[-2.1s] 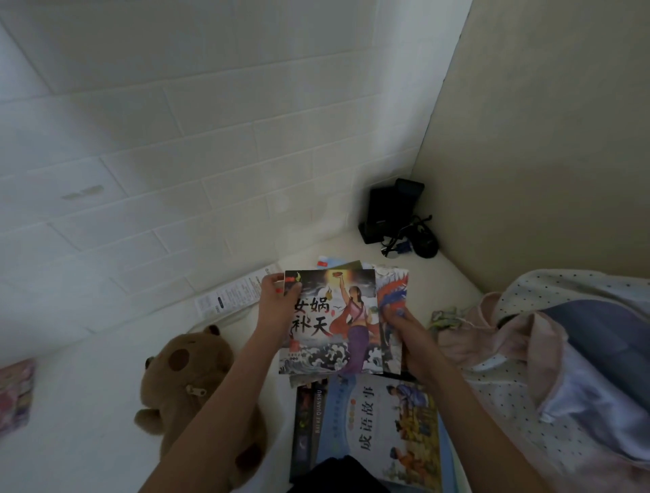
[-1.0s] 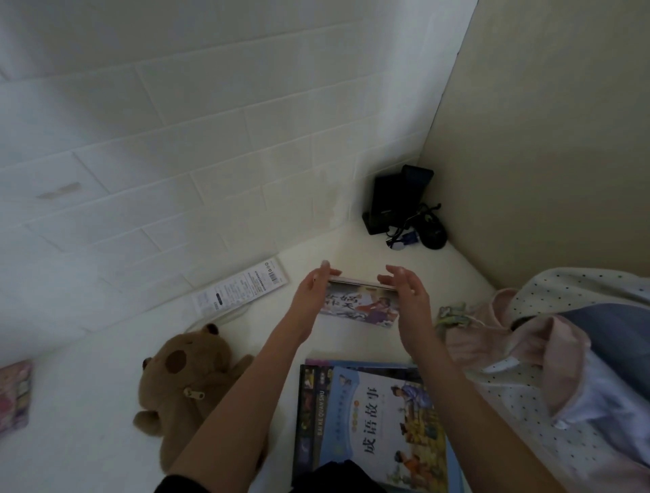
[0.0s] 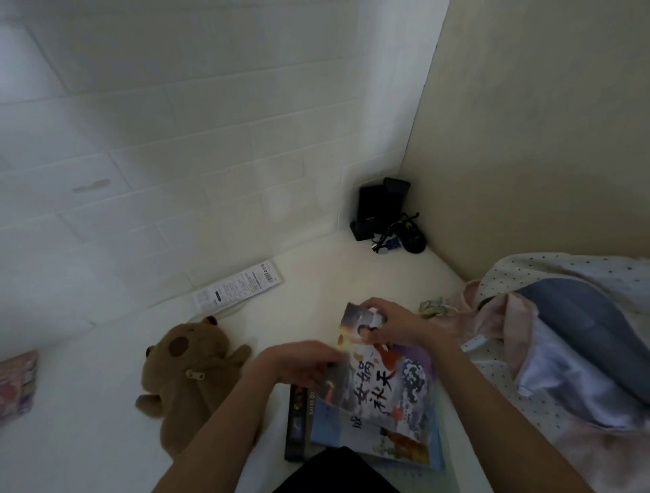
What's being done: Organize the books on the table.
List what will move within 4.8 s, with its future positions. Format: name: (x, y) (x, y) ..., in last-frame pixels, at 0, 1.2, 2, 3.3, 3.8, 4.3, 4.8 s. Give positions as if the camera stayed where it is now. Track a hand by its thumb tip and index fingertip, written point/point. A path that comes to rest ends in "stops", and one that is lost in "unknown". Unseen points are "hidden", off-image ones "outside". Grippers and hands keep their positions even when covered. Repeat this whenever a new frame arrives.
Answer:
bundle of small picture books: (380, 378) (381, 430) (370, 365) (333, 349) (332, 345) (333, 347) (317, 344)
stack of large books: (364, 431) (320, 390) (326, 300) (333, 302) (334, 297) (330, 284) (307, 296)
right hand: (360, 330)/(357, 311) (349, 391)/(380, 380) (378, 325)/(377, 319) (360, 333)/(359, 314) (357, 333)/(355, 317) (351, 318)/(352, 304) (332, 331)/(342, 323)

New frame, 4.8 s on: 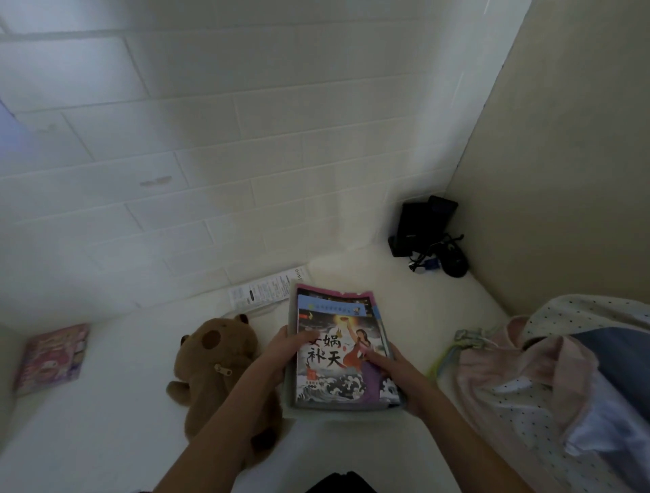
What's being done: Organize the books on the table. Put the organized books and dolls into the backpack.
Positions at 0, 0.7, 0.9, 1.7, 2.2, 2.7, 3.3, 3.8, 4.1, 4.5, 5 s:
bundle of small picture books: (343, 358) (322, 361) (312, 359) (305, 351) stops
stack of large books: (337, 307) (323, 305) (313, 304) (305, 301) stops
brown capybara plush: (218, 378) (218, 378) (218, 378) (218, 378) (175, 402) (173, 391) (162, 355) (180, 357) (218, 329) stops
pink spiral notebook: (53, 358) (53, 358) (53, 358) (53, 358) (56, 348) (93, 349) (156, 317) (189, 331) (195, 332) (182, 327) (182, 327)
left hand: (319, 336)/(316, 332) (304, 354)/(291, 360) (291, 351)/(271, 358) (237, 322)/(238, 306) (88, 361)/(44, 356) (99, 336)/(76, 349) (150, 292)/(157, 302) (194, 305)/(175, 286) (201, 305)/(187, 282) (255, 297)/(253, 284) (416, 332)/(428, 315)
right hand: (361, 348)/(371, 340) (338, 346)/(351, 337) (326, 345)/(342, 336) (258, 336)/(264, 316) (134, 352)/(123, 335) (151, 337)/(152, 316) (190, 303)/(211, 284) (239, 299)/(240, 284) (250, 295)/(256, 276) (325, 281)/(321, 266) (544, 339)/(577, 301)

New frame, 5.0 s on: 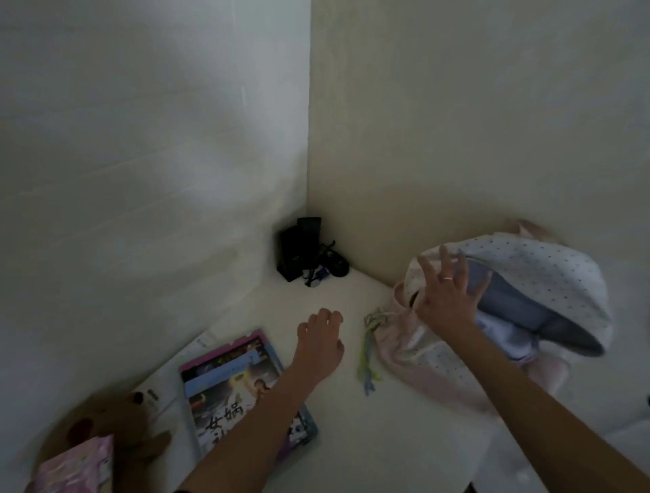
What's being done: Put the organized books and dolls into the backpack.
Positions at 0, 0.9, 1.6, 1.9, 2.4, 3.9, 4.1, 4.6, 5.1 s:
bundle of small picture books: (236, 412) (236, 412) (236, 412) (236, 412) (236, 412) (248, 416) (244, 417) (227, 404) (165, 433)
stack of large books: (223, 370) (223, 370) (223, 370) (223, 370) (223, 370) (222, 366) (223, 363) (209, 347) (169, 337)
pink polka-dot backpack: (493, 320) (442, 304) (366, 356) (379, 357) (363, 354) (357, 344) stops
left hand: (337, 337)/(339, 318) (400, 280)/(394, 264) (334, 321)/(330, 325) (368, 276)/(358, 282) (332, 358)/(328, 327) (216, 407)/(192, 435) (226, 401)/(213, 424) (205, 399)/(200, 393) (122, 408)/(143, 404)
right hand: (417, 293)/(422, 258) (434, 240)/(431, 248) (419, 365)/(433, 360) (379, 348)/(376, 348) (351, 317)/(342, 292) (257, 409)/(265, 358) (252, 410)/(269, 361) (238, 395)/(250, 359) (255, 329)/(209, 370)

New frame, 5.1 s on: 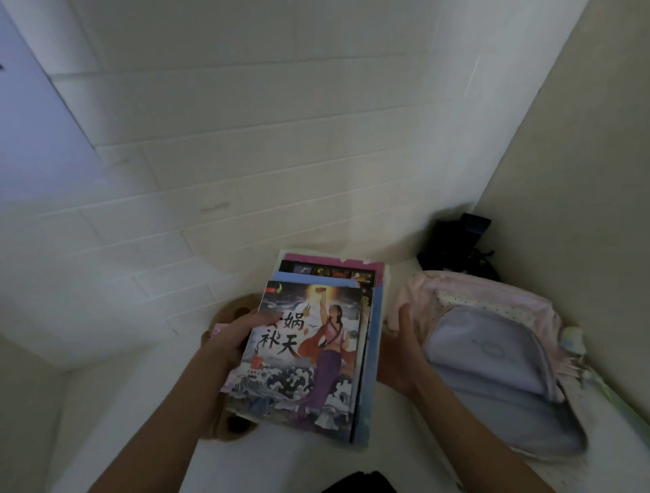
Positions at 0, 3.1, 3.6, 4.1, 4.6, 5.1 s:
bundle of small picture books: (303, 351) hidden hidden (499, 360) (527, 379) (527, 379)
stack of large books: (325, 276) hidden hidden (488, 399) (481, 398) (481, 398)
pink polka-dot backpack: (493, 371) (573, 389) (543, 331) (527, 365) (525, 366) (483, 359)
left hand: (280, 315)/(293, 319) (610, 269)/(632, 284) (521, 228)/(535, 234) (522, 263)/(522, 273) (495, 259)/(495, 274) (441, 370)/(441, 334)

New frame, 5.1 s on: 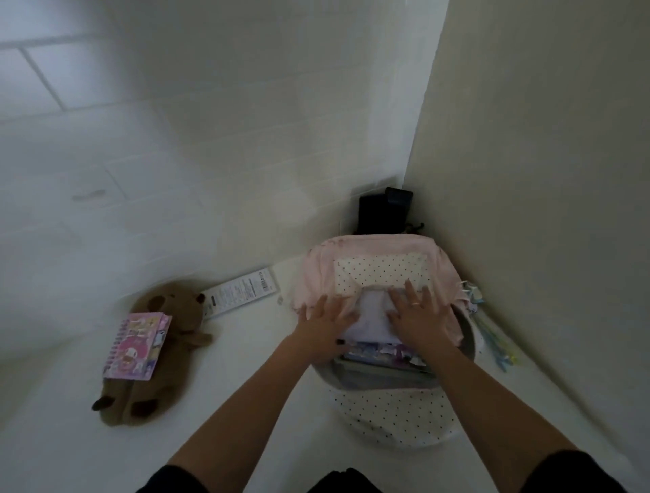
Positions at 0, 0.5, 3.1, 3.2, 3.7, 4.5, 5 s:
brown capybara plush: (168, 356) (168, 356) (406, 365) (397, 335) (367, 305) (390, 328) hidden
pink polka-dot backpack: (386, 330) (386, 323) (397, 305) (398, 324) (395, 323) (390, 334) (385, 333)
left hand: (350, 343)/(355, 308) (270, 297)/(277, 295) (382, 207)/(374, 229) (392, 209)/(386, 235) (377, 207)/(380, 225) (351, 294)/(352, 300) (360, 361)/(355, 354)
right hand: (388, 310)/(392, 285) (303, 310)/(285, 289) (411, 314)/(408, 333) (415, 286)/(415, 289) (346, 340)/(347, 293) (367, 308)/(362, 309) (392, 301)/(396, 308)

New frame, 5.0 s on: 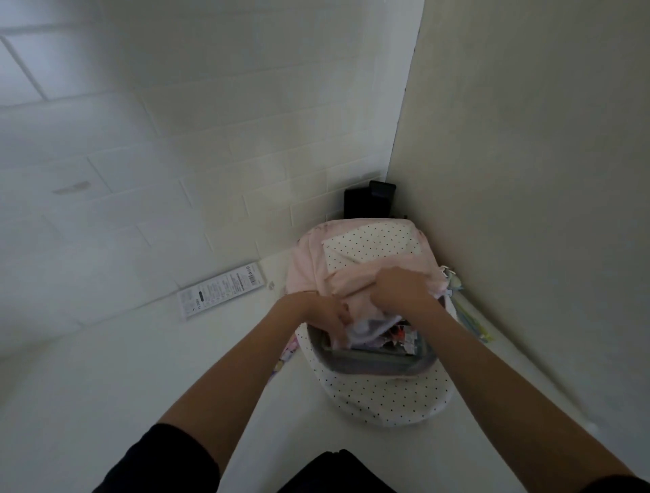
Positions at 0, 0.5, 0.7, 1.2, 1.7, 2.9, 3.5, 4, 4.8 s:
pink spiral notebook: (287, 352) (287, 352) (287, 352) (287, 352) (287, 352) (354, 276) (380, 276) (383, 274) hidden
left hand: (347, 346)/(342, 341) (343, 292)/(345, 283) (354, 299)/(351, 268) (343, 306)/(353, 303) (303, 269)/(312, 272) (319, 247)/(323, 243) (358, 266)/(355, 251) (353, 246)/(346, 238) (298, 252)/(289, 275)
right hand: (376, 288)/(380, 294) (394, 249)/(392, 241) (389, 275)/(390, 271) (374, 284)/(369, 261) (351, 271)/(360, 278) (356, 271)/(354, 277) (393, 274)/(390, 277) (400, 266)/(397, 270) (349, 248)/(341, 253)

